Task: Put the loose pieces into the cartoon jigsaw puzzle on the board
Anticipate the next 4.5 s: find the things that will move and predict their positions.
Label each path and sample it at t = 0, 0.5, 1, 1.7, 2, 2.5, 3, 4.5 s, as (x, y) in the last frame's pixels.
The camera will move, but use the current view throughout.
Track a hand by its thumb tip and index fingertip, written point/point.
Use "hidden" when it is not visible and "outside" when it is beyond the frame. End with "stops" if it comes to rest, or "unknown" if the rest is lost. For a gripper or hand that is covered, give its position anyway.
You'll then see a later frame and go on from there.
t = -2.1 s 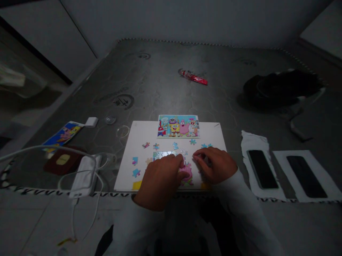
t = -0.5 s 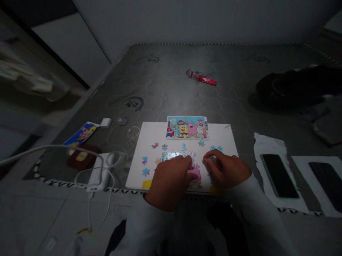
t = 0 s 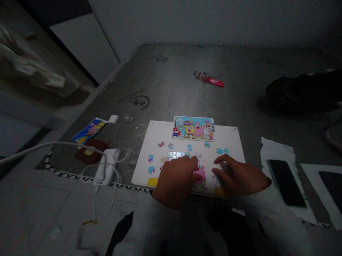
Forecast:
left hand: (199, 176)/(194, 169) (200, 177)/(193, 171) (198, 177)/(194, 171) (163, 158)/(160, 156) (148, 162)/(148, 156) (150, 171)/(149, 155) (149, 169)/(149, 159) (150, 167)/(151, 160)
right hand: (215, 170)/(215, 165) (221, 178)/(227, 170) (221, 179)/(223, 170) stops

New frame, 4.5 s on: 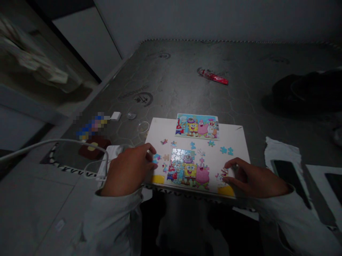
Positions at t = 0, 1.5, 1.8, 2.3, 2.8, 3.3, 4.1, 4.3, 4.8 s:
light blue jigsaw piece: (155, 161) (156, 160) (155, 157) (155, 153) (158, 152) (189, 158) (199, 176) (197, 179) (194, 182)
left hand: (152, 164)/(154, 157) (154, 161)/(153, 161) (155, 157)/(154, 158) (152, 152)/(154, 153) (153, 149)/(159, 148) (187, 157)/(190, 158) (195, 172)/(199, 173) (193, 175)/(196, 177) (190, 175)/(192, 179)
right hand: (224, 177)/(226, 169) (224, 175)/(227, 169) (225, 177)/(227, 169) (226, 177)/(227, 169) (224, 175)/(222, 169) (215, 173)/(214, 167) (206, 176)/(206, 174) (205, 176)/(206, 179) (207, 178)/(203, 183)

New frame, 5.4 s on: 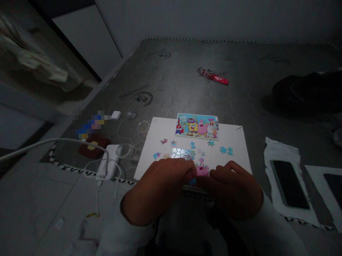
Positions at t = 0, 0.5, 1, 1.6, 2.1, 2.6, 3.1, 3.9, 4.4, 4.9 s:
light blue jigsaw piece: (193, 182) (192, 182) (170, 151) (164, 148) stops
pink and red jigsaw piece: (164, 141) (164, 141) (164, 141) (164, 141) (164, 141) (165, 141) (181, 141) (204, 159) (198, 158) (194, 156)
left hand: (189, 174)/(190, 180) (190, 174)/(191, 179) (166, 149)/(170, 149) (160, 147)/(163, 145) (163, 142)/(160, 139) (164, 143)/(163, 142) (184, 148)/(185, 140) (205, 165)/(209, 155) (200, 167)/(199, 156) (196, 162)/(195, 152)
right hand: (208, 176)/(200, 182) (206, 179)/(198, 182) (211, 174)/(207, 174) (212, 172)/(209, 172) (212, 172)/(210, 172) (213, 172)/(210, 172) (213, 171)/(211, 171) (221, 163)/(218, 163) stops

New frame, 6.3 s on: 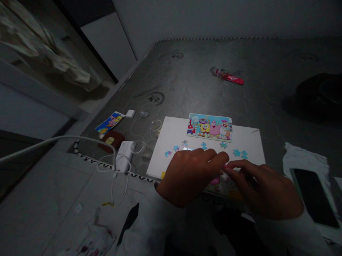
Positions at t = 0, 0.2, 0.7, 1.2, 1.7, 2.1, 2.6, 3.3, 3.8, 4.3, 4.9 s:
pink and red jigsaw piece: (224, 167) (224, 167) (222, 165) (221, 165) (220, 166) stops
left hand: (225, 173)/(219, 162) (221, 168)/(218, 162) (217, 165)/(219, 158) (216, 169)/(221, 157) (219, 169)/(219, 160) (217, 170)/(218, 160) (220, 169)/(220, 161) (213, 167)/(222, 160) (211, 169)/(219, 162) (209, 166)/(218, 159) (208, 166)/(219, 160)
right hand: (231, 171)/(227, 168) (232, 170)/(227, 168) (226, 171)/(223, 160) (225, 171)/(224, 164) (225, 171)/(225, 165) (225, 172)/(225, 165) (225, 171)/(223, 161) (226, 168)/(224, 164) (226, 168)/(223, 162) stops

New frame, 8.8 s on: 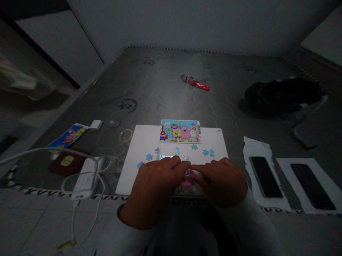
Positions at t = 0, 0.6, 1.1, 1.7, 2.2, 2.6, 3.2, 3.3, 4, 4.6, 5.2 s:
left hand: (180, 174)/(186, 167) (179, 174)/(186, 168) (179, 175)/(185, 167) (179, 175)/(185, 167) (179, 175)/(186, 169) (184, 174)/(186, 168) (188, 172)/(190, 164) (188, 172)/(191, 163) (190, 170)/(189, 164) (184, 170)/(185, 160) (185, 171)/(185, 161)
right hand: (193, 173)/(192, 168) (194, 172)/(193, 170) (193, 172)/(192, 169) (192, 175)/(192, 168) (193, 173)/(193, 171) (194, 174)/(194, 171) (197, 170)/(195, 169) (198, 169)/(196, 170) (198, 174)/(194, 171) stops

